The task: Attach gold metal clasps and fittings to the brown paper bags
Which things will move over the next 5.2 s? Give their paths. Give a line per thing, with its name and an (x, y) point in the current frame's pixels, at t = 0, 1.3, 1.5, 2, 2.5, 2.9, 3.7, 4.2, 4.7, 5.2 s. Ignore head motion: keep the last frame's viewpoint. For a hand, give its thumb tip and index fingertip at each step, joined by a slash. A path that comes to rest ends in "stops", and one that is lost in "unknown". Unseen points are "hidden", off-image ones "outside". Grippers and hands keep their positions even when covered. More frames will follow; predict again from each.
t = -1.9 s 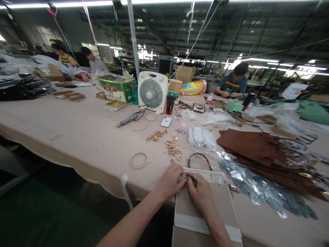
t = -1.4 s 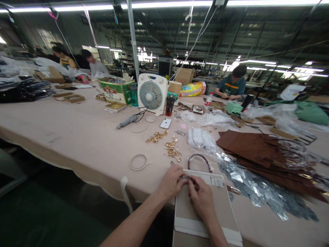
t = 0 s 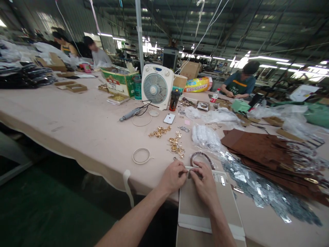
beige bag panel with loop handle: (208, 207) (208, 206) (208, 207) (209, 210) (201, 201) (204, 206) (210, 203) (210, 201) (209, 212) (215, 202)
square silver metal backing plate: hidden hidden hidden hidden hidden hidden hidden (235, 162) (226, 180) (227, 179)
left hand: (185, 174)/(189, 175) (187, 178)/(189, 172) (186, 177)/(190, 173) (186, 176)/(190, 169) (189, 181)/(189, 173) (187, 178)/(191, 173) (191, 175)/(192, 168) (191, 175)/(192, 168) (193, 181)/(200, 173) (214, 180)/(214, 178)
right hand: (192, 171)/(190, 172) (191, 172)/(188, 170) (192, 172)/(192, 164) (233, 193)/(224, 188) (212, 171)/(206, 169) (191, 154)/(188, 151) (235, 168)/(232, 163) (234, 164)/(234, 163) (233, 181)/(230, 176) (229, 181)/(226, 181)

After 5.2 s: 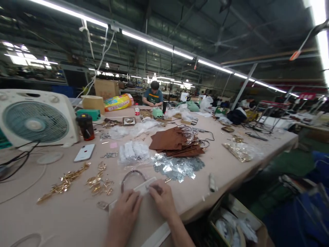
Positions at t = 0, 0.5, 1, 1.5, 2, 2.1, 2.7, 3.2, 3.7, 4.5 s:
beige bag panel with loop handle: (144, 221) (141, 227) (139, 235) (140, 242) (140, 240) (140, 239) stops
square silver metal backing plate: (148, 187) (142, 193) (142, 194) (141, 194) (133, 199) (133, 198) (132, 198) (132, 199) (135, 199) hidden
left hand: (139, 198)/(140, 194) (136, 202)/(137, 201) (137, 204)/(138, 207) (137, 208)/(134, 196) (138, 204)/(134, 194) (138, 204)/(134, 194) (137, 206)/(133, 193) (128, 202)/(133, 193) (129, 202)/(134, 194) (140, 206)/(143, 190)
right hand: (149, 188)/(148, 190) (147, 193)/(143, 193) (145, 193)/(144, 193) (145, 194)/(145, 193) (136, 195)/(136, 198) (136, 195)/(136, 198) (136, 195)/(135, 197) (137, 196)/(134, 196) (144, 192)/(142, 186) (204, 178)/(209, 174)

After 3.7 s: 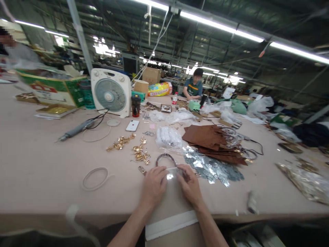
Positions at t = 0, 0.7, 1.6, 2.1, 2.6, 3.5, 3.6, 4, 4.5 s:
grey cylindrical pressing tool: (252, 202) (251, 196) (201, 174) (200, 185) (217, 182) (192, 174) (192, 172) (185, 165) (192, 171)
left hand: (165, 176)/(170, 173) (174, 184)/(179, 173) (184, 184)/(187, 177) (184, 183)/(187, 175) (184, 184)/(186, 177) (184, 184)/(185, 178) (184, 184)/(185, 177) (183, 184)/(183, 176) (187, 186)/(182, 169)
right hand: (179, 175)/(178, 169) (245, 192)/(250, 190) (213, 163)/(207, 168) (196, 186)/(190, 179) (209, 174)/(209, 176) (203, 165)/(197, 171) (201, 164)/(195, 170) (188, 152)/(185, 161) (205, 162)/(198, 167)

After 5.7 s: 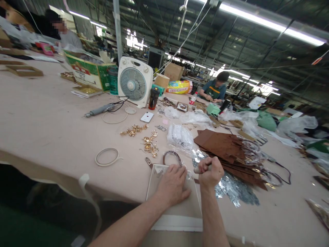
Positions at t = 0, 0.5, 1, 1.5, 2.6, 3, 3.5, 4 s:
beige bag panel with loop handle: (175, 208) (175, 207) (173, 208) (171, 210) (167, 204) (166, 205) (166, 205) (166, 202)
grey cylindrical pressing tool: (203, 168) (200, 171) (197, 180) (196, 180) (183, 175) (182, 176) (177, 169) (184, 165)
left hand: (192, 191)/(189, 171) (192, 191)/(189, 172) (187, 188)/(190, 168) (175, 179)/(178, 174) (173, 176)/(177, 174) (174, 176)/(176, 174) (173, 175)/(176, 174) (173, 177)/(173, 173)
right hand: (212, 160)/(205, 166) (206, 160)/(201, 169) (210, 173)/(204, 178) (206, 173)/(198, 177) (198, 167)/(190, 171) (193, 171)/(185, 174) (184, 159)/(179, 167) (196, 153)/(189, 156)

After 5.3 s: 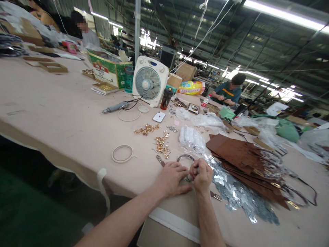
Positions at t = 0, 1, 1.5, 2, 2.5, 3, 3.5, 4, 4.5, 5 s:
grey cylindrical pressing tool: (194, 173) (194, 178) (187, 174) (193, 170) (185, 171) (190, 177) (196, 183) (202, 189) (202, 192) (199, 193)
left hand: (192, 189)/(192, 176) (192, 189)/(190, 177) (188, 186)/(187, 176) (192, 191)/(188, 174) (190, 188)/(187, 173) (191, 188)/(188, 174) (191, 189)/(187, 174) (186, 185)/(187, 166) (171, 171)/(170, 161) (171, 173)/(172, 163)
right hand: (201, 160)/(195, 169) (207, 170)/(203, 179) (190, 164)/(188, 175) (203, 154)/(199, 162) (188, 156)/(186, 166) unknown

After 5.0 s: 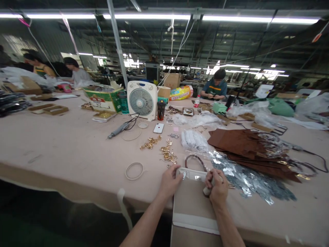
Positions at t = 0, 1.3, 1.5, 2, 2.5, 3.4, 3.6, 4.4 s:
grey cylindrical pressing tool: (210, 187) (193, 179) (193, 178) (192, 177) (191, 176) (193, 176) (199, 181) (185, 167)
left hand: (182, 176)/(181, 167) (180, 177)/(184, 174) (181, 179)/(185, 175) (183, 183)/(185, 175) (181, 180)/(184, 175) (181, 177)/(181, 172) stops
right hand: (213, 172)/(211, 174) (187, 178)/(187, 174) (186, 177)/(186, 173) (185, 176)/(185, 172) (185, 176)/(185, 173) (186, 173)/(187, 173) (199, 161)/(197, 165) (188, 151)/(186, 157)

